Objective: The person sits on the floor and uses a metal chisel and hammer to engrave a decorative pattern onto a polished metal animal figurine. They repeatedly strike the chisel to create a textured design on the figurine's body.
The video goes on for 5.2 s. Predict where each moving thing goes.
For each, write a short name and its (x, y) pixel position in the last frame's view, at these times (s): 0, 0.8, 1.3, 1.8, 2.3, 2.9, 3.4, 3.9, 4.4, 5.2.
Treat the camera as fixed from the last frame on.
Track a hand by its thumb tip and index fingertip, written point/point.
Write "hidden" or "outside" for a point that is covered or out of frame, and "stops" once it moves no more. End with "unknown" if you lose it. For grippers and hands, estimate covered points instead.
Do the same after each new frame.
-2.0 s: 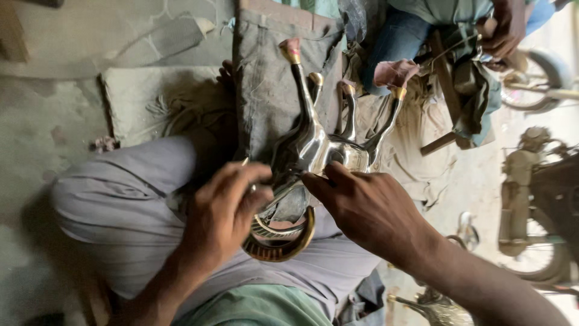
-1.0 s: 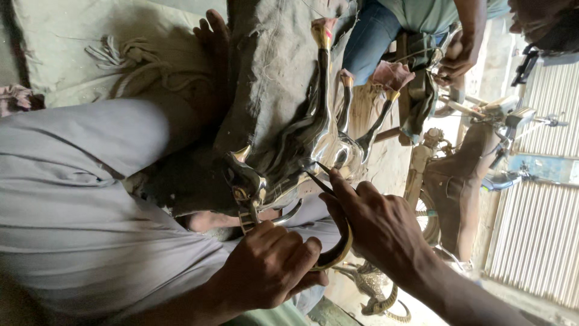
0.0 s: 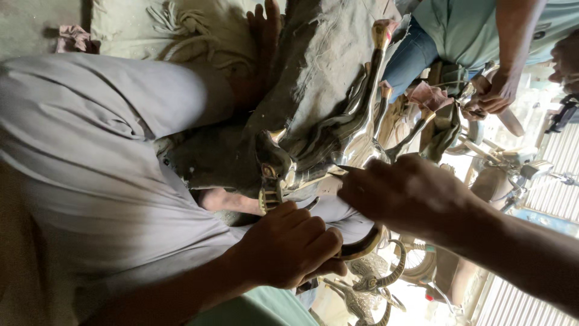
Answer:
polished dark metal ibex figurine: (342, 147) (336, 151) (343, 145) (362, 144) (391, 192) (386, 166) (390, 169) (382, 146) (378, 147) (373, 144)
metal divider compass: (344, 173) (335, 191) (333, 162) (347, 145) (399, 243) (373, 247) (379, 197) (373, 208) (335, 229) (327, 224)
left hand: (347, 276)/(330, 241) (339, 276)/(321, 243) (348, 270)/(328, 237) (342, 272)/(323, 238) (307, 281)/(293, 243) (297, 232)/(284, 199) (305, 266)/(283, 233) (339, 299)/(317, 270) (335, 302)/(322, 271) (335, 301)/(324, 276)
right hand: (361, 183)/(348, 185) (329, 210)/(338, 178) (368, 164)/(348, 156) (375, 156)/(373, 148) (388, 240)/(388, 238) (368, 248)/(366, 239) (370, 196)/(367, 190) (363, 206)/(371, 190) (326, 245)/(348, 225) (317, 255)/(340, 225)

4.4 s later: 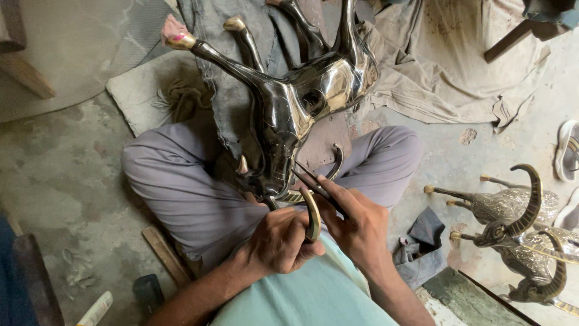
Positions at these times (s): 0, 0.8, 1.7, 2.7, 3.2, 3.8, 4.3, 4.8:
polished dark metal ibex figurine: (306, 94) (303, 94) (301, 92) (300, 87) (302, 91) (275, 116) (271, 117) (268, 108)
metal divider compass: (317, 186) (307, 185) (303, 171) (293, 149) (331, 173) (394, 141) (379, 140) (371, 132)
left hand: (325, 251)/(313, 227) (329, 250)/(315, 230) (325, 251)/(311, 232) (321, 242)/(303, 226) (309, 250)/(305, 223) (224, 255)/(223, 231) (215, 263)/(222, 236) (214, 254)/(212, 223)
right hand: (319, 202)/(323, 178) (317, 215)/(314, 181) (318, 196)/(314, 165) (327, 153)/(298, 153) (329, 188)/(334, 156) (386, 153)/(404, 133) (372, 154)/(380, 132) (365, 147)/(376, 128)

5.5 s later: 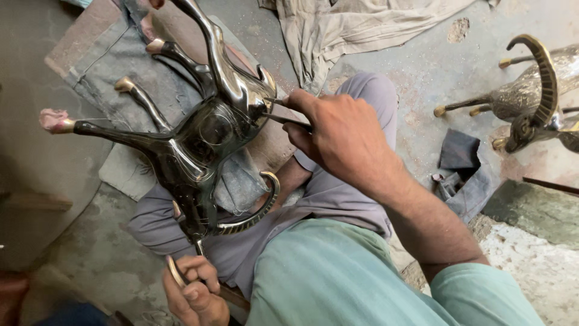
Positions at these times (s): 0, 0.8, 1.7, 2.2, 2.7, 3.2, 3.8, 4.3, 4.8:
polished dark metal ibex figurine: (204, 140) (216, 135) (214, 137) (212, 137) (210, 139) (225, 140) (218, 139) (218, 139) (223, 145)
metal divider compass: (288, 113) (283, 105) (278, 104) (277, 105) (258, 111) (282, 120) (286, 110) (279, 108) (303, 114)
left hand: (187, 287)/(183, 261) (223, 270)/(233, 254) (220, 277)/(213, 245) (219, 277)/(211, 246) (221, 283)/(218, 256) (236, 282)/(231, 268) (219, 284)/(226, 276) (216, 275)/(225, 270) (216, 291)/(205, 265)
right hand: (287, 126)/(289, 108) (295, 121)/(289, 97) (286, 119)/(280, 92) (288, 118)/(281, 91) (287, 139)/(261, 109) (305, 138)/(277, 127) (308, 111)/(291, 113) (329, 116)/(280, 109) (320, 137)/(303, 102)

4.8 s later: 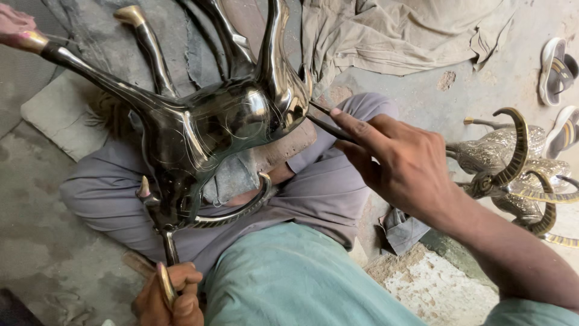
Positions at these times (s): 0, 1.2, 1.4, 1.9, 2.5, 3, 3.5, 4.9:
polished dark metal ibex figurine: (215, 122) (218, 121) (217, 124) (211, 133) (191, 129) (210, 133) (210, 137) (212, 139)
metal divider compass: (333, 123) (317, 118) (325, 113) (331, 120) (314, 126) (354, 101) (324, 125) (296, 128)
left hand: (180, 291)/(165, 258) (179, 283)/(167, 254) (180, 283)/(190, 273) (191, 298)/(192, 286) (166, 279)/(172, 276) (116, 276)/(135, 279) (114, 286)/(126, 281) (135, 305)/(138, 283)
right hand: (343, 152)/(337, 111) (332, 147)/(320, 112) (351, 121)/(309, 106) (334, 145)/(324, 110) (318, 142)/(335, 145) (349, 124)/(353, 76) (338, 147)/(322, 114) (314, 149)/(317, 133)

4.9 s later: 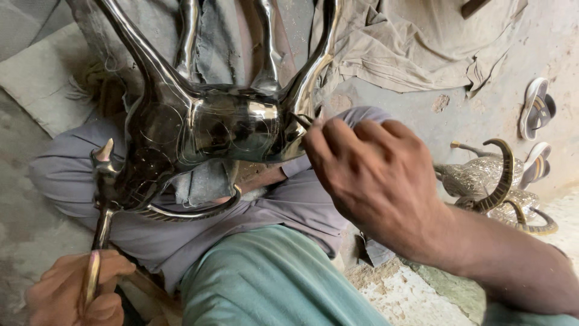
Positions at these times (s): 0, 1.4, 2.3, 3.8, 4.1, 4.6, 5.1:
polished dark metal ibex figurine: (215, 125) (208, 159) (153, 277) stops
metal divider compass: (308, 121) (415, 172) hidden hidden hidden hidden hidden
small metal chisel: hidden hidden hidden (332, 180) (338, 150) (249, 160) (341, 141)
left hand: (113, 287)/(118, 265) (92, 315)/(129, 246) outside outside (156, 323)/(141, 313) (180, 312)/(164, 306) (217, 274)/(216, 268)
right hand: (322, 143)/(327, 129) (404, 166)/(410, 164) (260, 155)/(256, 135) (326, 185)/(325, 179) (328, 154)/(329, 145) (272, 163)/(264, 155) (349, 156)/(342, 147)

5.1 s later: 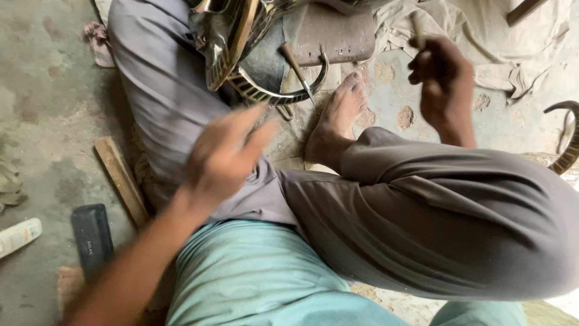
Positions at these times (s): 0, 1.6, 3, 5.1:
left hand: (263, 134)/(269, 118) (270, 100)/(271, 87) (345, 90)/(345, 83) (257, 9)/outside
right hand: (423, 52)/(416, 46) (448, 12)/(437, 41) (337, 72)/(337, 71) (388, 103)/(394, 97)

